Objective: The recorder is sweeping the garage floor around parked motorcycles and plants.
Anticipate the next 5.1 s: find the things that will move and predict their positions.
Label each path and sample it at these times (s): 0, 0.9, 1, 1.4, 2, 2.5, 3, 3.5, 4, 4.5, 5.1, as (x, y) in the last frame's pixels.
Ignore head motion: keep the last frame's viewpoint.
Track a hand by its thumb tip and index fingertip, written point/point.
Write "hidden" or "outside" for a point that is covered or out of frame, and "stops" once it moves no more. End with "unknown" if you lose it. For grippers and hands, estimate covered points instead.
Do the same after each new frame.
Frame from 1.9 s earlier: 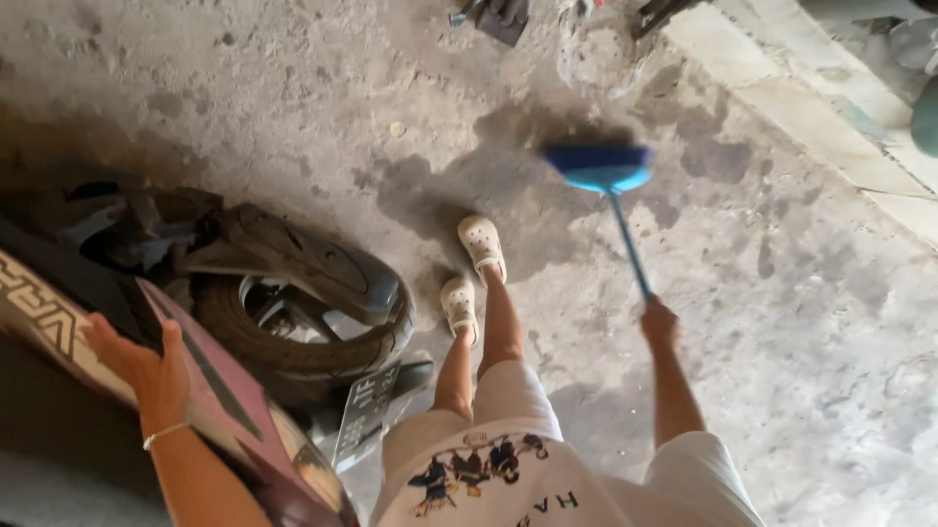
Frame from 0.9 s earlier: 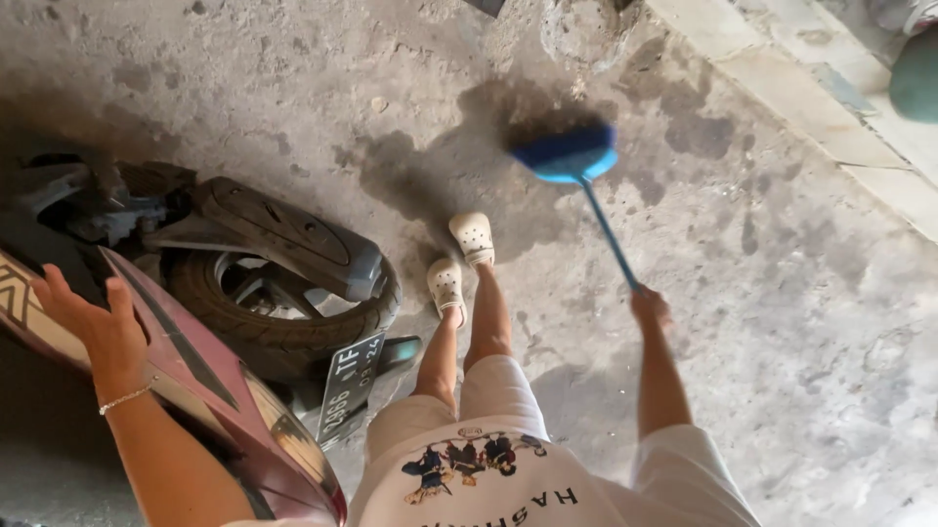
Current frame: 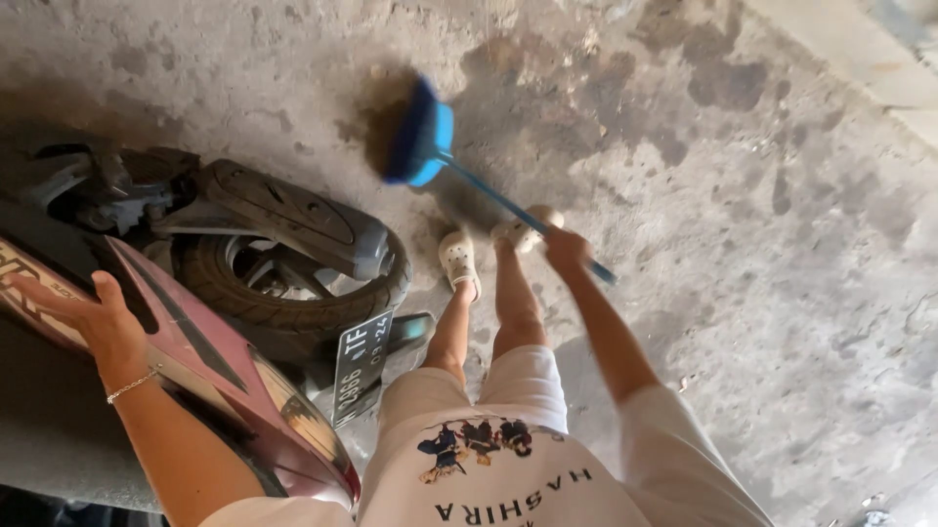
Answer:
blue broom: (450, 161) (518, 126) (582, 134) (812, 329) (629, 84) (847, 280) (705, 34) (779, 153) (782, 126) (768, 176) (872, 197)
left hand: (107, 274)/(13, 277) (544, 245)/(523, 193) (548, 255)/(525, 207) (672, 244)/(655, 195) (645, 226)/(629, 230) (600, 215)/(588, 224) (667, 156)/(662, 114) (616, 135)/(612, 95) (711, 144)/(718, 108) (730, 161)/(739, 122) (813, 147)/(828, 109)
right hand: (550, 242)/(552, 235) (613, 219)/(614, 220) (643, 242)/(643, 242) (822, 407)/(826, 424) (674, 175)/(668, 172) (849, 360)/(847, 375) (775, 159)/(770, 165) (824, 263)/(826, 282) (823, 250)/(816, 262) (788, 282)/(781, 293) (872, 315)/(861, 328)

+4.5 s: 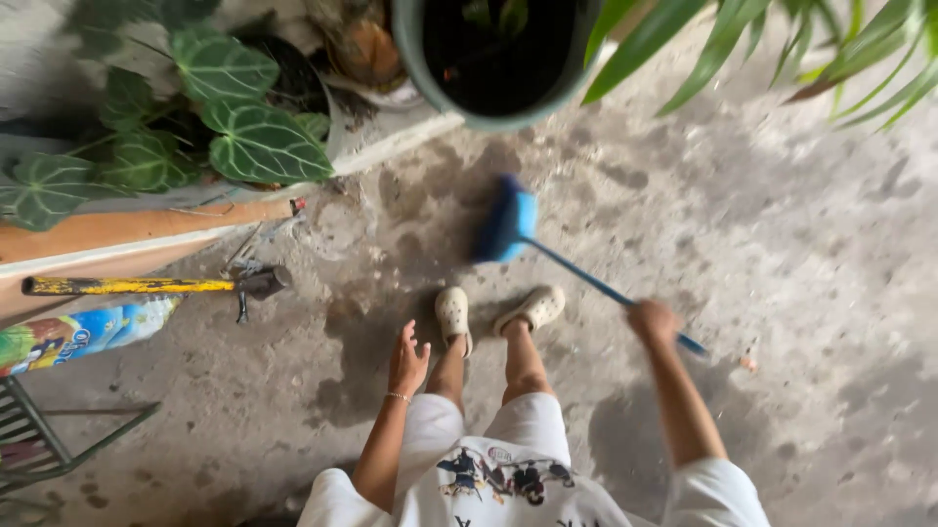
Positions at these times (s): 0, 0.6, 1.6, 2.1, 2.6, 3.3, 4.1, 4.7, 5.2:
blue broom: (533, 243) (579, 232) (750, 264) (620, 235) (593, 224) (592, 218) (591, 223) stops
left hand: (428, 340)/(411, 314) (452, 301)/(436, 273) (530, 256)/(524, 249) outside/(450, 3) outside outside outside outside outside
right hand: (627, 305)/(639, 310) (674, 322)/(680, 335) (789, 361)/(793, 369) (705, 302)/(702, 311) (666, 270)/(665, 282) (673, 267)/(670, 277) (671, 272)/(669, 285) (672, 274)/(670, 282) (663, 280)/(665, 286)

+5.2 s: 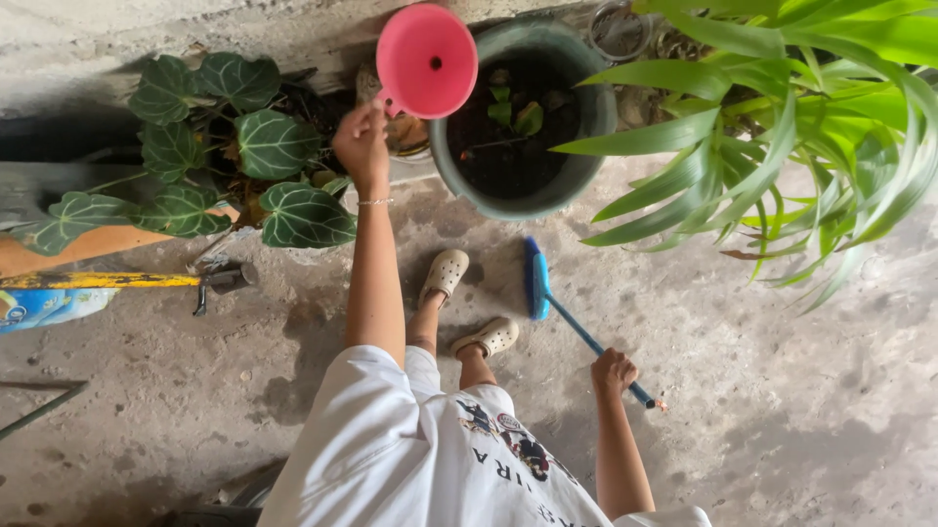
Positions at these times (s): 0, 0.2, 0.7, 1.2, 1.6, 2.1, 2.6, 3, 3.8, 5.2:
blue broom: (553, 300) (557, 301) (562, 258) (629, 312) (678, 413) (523, 515) (505, 478) (493, 454) (635, 476) (568, 488)
left hand: (377, 103)/(375, 100) (358, 113)/(333, 102) (535, 241)/(521, 214) (518, 300)/(510, 303) (578, 341)/(592, 323) (677, 411)/(689, 405) (696, 388)/(705, 382) (694, 362)/(715, 357) (655, 370)/(663, 366) (662, 406)/(668, 403)
right hand: (606, 358)/(606, 363) (606, 359)/(605, 365) (585, 337)/(589, 340) (666, 393)/(669, 398) (593, 504)/(618, 499) outside unknown

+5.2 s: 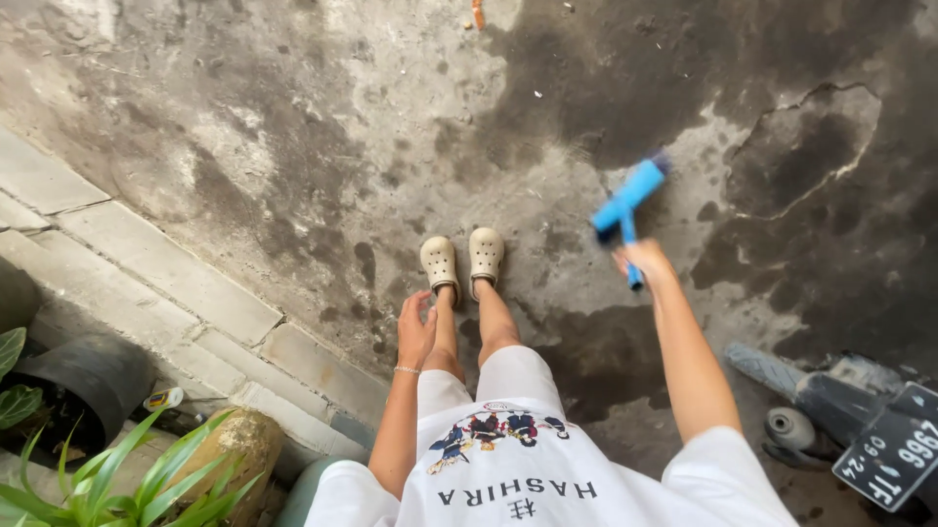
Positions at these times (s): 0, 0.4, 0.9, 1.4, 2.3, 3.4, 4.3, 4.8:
blue broom: (627, 222) (508, 62) (685, 229) outside outside outside outside (758, 84)
small orange scrap: (478, 15) (478, 15) (478, 15) (478, 15) outside outside stops
left hand: (435, 307)/(429, 289) (459, 250)/(455, 230) (419, 216)/(412, 198) (367, 98)/(357, 76) (472, 35)/(459, 12) (475, 9)/outside outside (515, 31)/(509, 13)
right hand: (617, 250)/(622, 256) (567, 171)/(574, 178) (668, 239)/(670, 243) (536, 25)/(536, 37) outside (628, 4)/outside (617, 59)/(614, 40) (694, 139)/(703, 142)

